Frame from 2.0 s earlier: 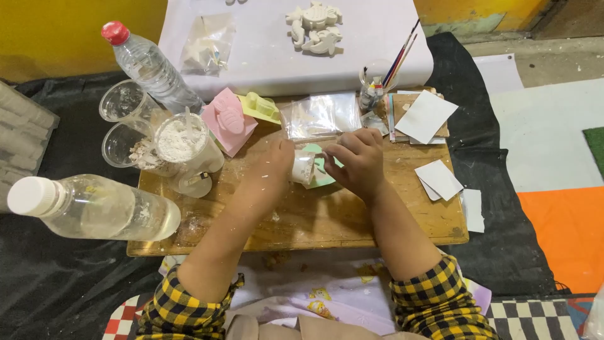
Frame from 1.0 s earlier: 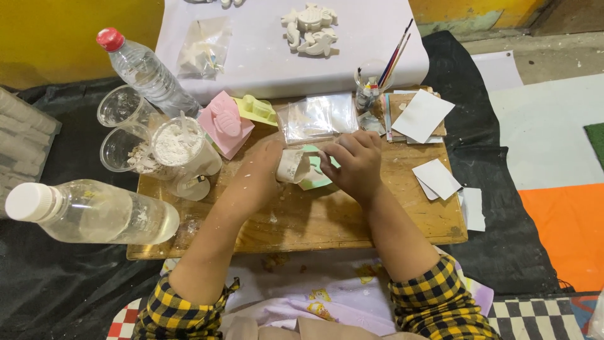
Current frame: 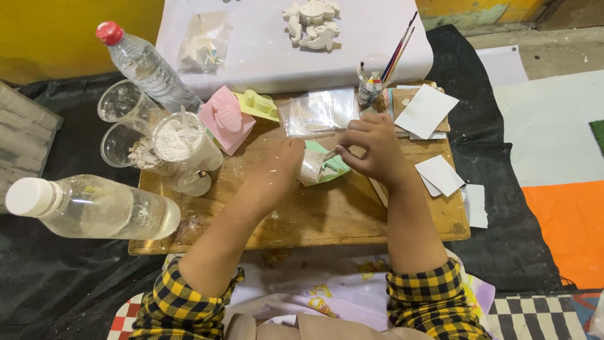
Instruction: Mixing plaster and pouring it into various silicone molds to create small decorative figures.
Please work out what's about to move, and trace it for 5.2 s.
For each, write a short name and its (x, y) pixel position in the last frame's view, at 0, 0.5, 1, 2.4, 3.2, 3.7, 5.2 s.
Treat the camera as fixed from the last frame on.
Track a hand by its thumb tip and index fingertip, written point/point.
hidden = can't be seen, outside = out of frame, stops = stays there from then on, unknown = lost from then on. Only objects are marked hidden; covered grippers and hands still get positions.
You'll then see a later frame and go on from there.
small clear plastic mixing cup: (311, 167) (317, 166) (322, 162) (321, 161) (322, 165) (321, 165) (279, 188)
metal spatula with dark tip: (329, 156) (341, 156) (338, 145) (337, 142) (335, 147) (333, 153) (326, 154)
left hand: (295, 183)/(300, 153) (297, 178)/(301, 157) (303, 181)/(306, 154) (305, 185)/(308, 152) (301, 170)/(306, 154) (303, 176)/(306, 150) (287, 208)/(270, 175)
right hand: (336, 145)/(341, 149) (353, 142)/(357, 144) (345, 137)/(343, 143) (340, 139)/(342, 142) (346, 139)/(348, 145) (339, 148)/(349, 156) (338, 144)/(343, 149)

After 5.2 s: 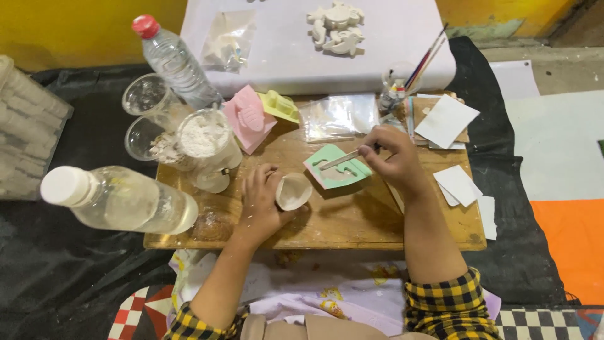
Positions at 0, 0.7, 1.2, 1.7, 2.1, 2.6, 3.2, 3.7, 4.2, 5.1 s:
small clear plastic mixing cup: (293, 192) (281, 195) (282, 195) (281, 194) (281, 195) (280, 195) (280, 195) (282, 194) (283, 196) (292, 203)
metal spatula with dark tip: (341, 160) (293, 182) (293, 182) (293, 182) (293, 182) (293, 182) (293, 182) (293, 182) (293, 182) (300, 193)
left hand: (301, 211)/(285, 179) (297, 215)/(273, 184) (296, 213)/(274, 183) (295, 214)/(274, 185) (295, 213)/(273, 184) (296, 213)/(273, 184) (296, 212)/(273, 183) (297, 211)/(274, 184) (299, 218)/(278, 184) (296, 226)/(289, 189)
right hand: (356, 150)/(359, 155) (353, 161)/(354, 161) (353, 172)/(347, 161) (348, 178)/(347, 166) (349, 181)/(350, 164) (354, 178)/(358, 162) (356, 194)/(371, 168) (357, 180)/(352, 172) (362, 167)/(359, 160) (305, 183)/(301, 178)

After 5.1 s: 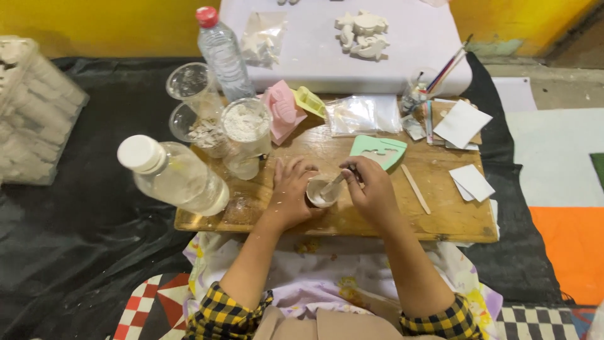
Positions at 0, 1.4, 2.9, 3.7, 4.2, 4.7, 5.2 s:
small clear plastic mixing cup: (323, 191) (306, 195) stops
metal spatula with dark tip: (338, 179) (312, 173) stops
clear plastic spoon: hidden (246, 109) (278, 105) (325, 172) (316, 185) (252, 99) (254, 107)
left hand: (325, 213)/(321, 177) (316, 208)/(300, 185) (307, 215)/(300, 182) (313, 211)/(301, 180) stops
right hand: (344, 169)/(341, 165) (244, 86)/(251, 96) (310, 70)/(293, 83) (352, 146)/(339, 160) (323, 185)/(324, 189) (265, 67)/(269, 87) (264, 84)/(263, 105)

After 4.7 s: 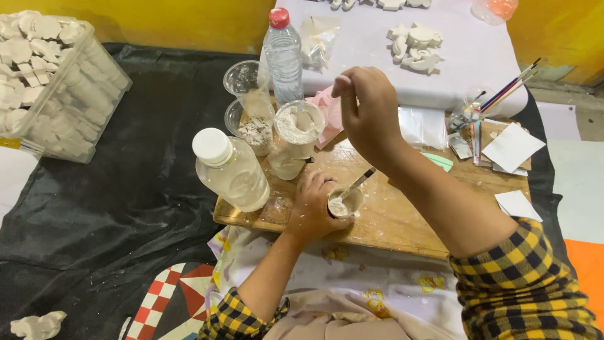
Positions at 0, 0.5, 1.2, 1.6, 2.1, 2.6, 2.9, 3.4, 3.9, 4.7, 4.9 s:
clear plastic spoon: (321, 106) (314, 113) (329, 111) (357, 133) (359, 202) (340, 112) (306, 117) (324, 110) (378, 126) (368, 194) (373, 128)
left hand: (352, 220)/(337, 190) (352, 223)/(337, 189) (345, 219)/(338, 191) (355, 221)/(341, 190) (353, 221)/(339, 191) (349, 220)/(337, 190) (345, 224)/(335, 191) (343, 226)/(337, 192) (352, 223)/(342, 189) (358, 236)/(331, 181) (335, 240)/(304, 209)
right hand: (340, 76)/(338, 96) (328, 92)/(323, 112) (372, 85)/(352, 99) (413, 105)/(395, 119) (369, 209)/(365, 211) (371, 90)/(355, 104) (311, 106)/(311, 118) (359, 82)/(342, 96) (396, 89)/(379, 100) (377, 190)/(375, 194) (421, 117)/(393, 133)

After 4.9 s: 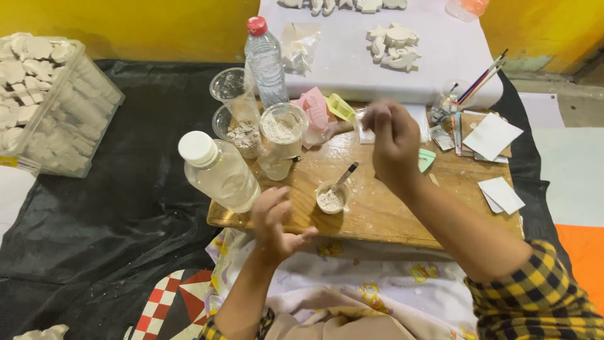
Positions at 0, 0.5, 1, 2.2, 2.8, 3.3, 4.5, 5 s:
wide clear plastic water bottle: (223, 175) (221, 174) (218, 177) (286, 219) (291, 215) stops
white bottle cap: (197, 148) (197, 148) (191, 152) (302, 260) (297, 256) (295, 252) stops
clear plastic spoon: (347, 121) (290, 112) hidden (302, 103) stops
left hand: (320, 231)/(289, 203) (261, 190)/(191, 169) (252, 189)/(193, 169) (288, 250)/(274, 197) (286, 245)/(281, 191) (285, 241)/(282, 189) stops
right hand: (388, 107)/(366, 124) (292, 101)/(306, 112) (195, 158)/(176, 145) (311, 256)/(292, 233) (310, 252)/(294, 231) (308, 247)/(291, 229) stops

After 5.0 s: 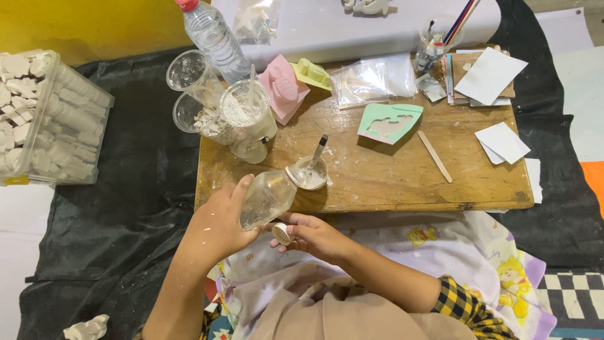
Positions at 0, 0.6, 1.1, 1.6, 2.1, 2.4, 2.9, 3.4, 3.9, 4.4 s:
metal spatula with dark tip: (318, 152) (318, 152) (318, 152) (318, 152) (311, 158) (308, 162) (302, 167) (310, 179) (307, 176) (307, 170)
wide clear plastic water bottle: (267, 197) (263, 195) (189, 182) (189, 175) (195, 174) (195, 168) stops
white bottle cap: (282, 233) (285, 231) (259, 160) (153, 154) (158, 146) stops
left hand: (259, 226)/(252, 175) (267, 223)/(251, 164) (223, 191)/(154, 176) (219, 172)/(153, 163) (228, 176)/(152, 168) (262, 206)/(201, 215) (322, 192)/(304, 163) (318, 190)/(304, 165) (315, 186)/(305, 163) (311, 187)/(304, 164)
right hand: (287, 230)/(271, 215) (291, 229)/(277, 218) (251, 173)/(234, 151) (155, 162)/(129, 150) (152, 175)/(138, 129) (301, 151)/(295, 139) (320, 155)/(315, 156) (334, 164)/(334, 166) (322, 170)/(323, 174) (325, 157)/(328, 163)

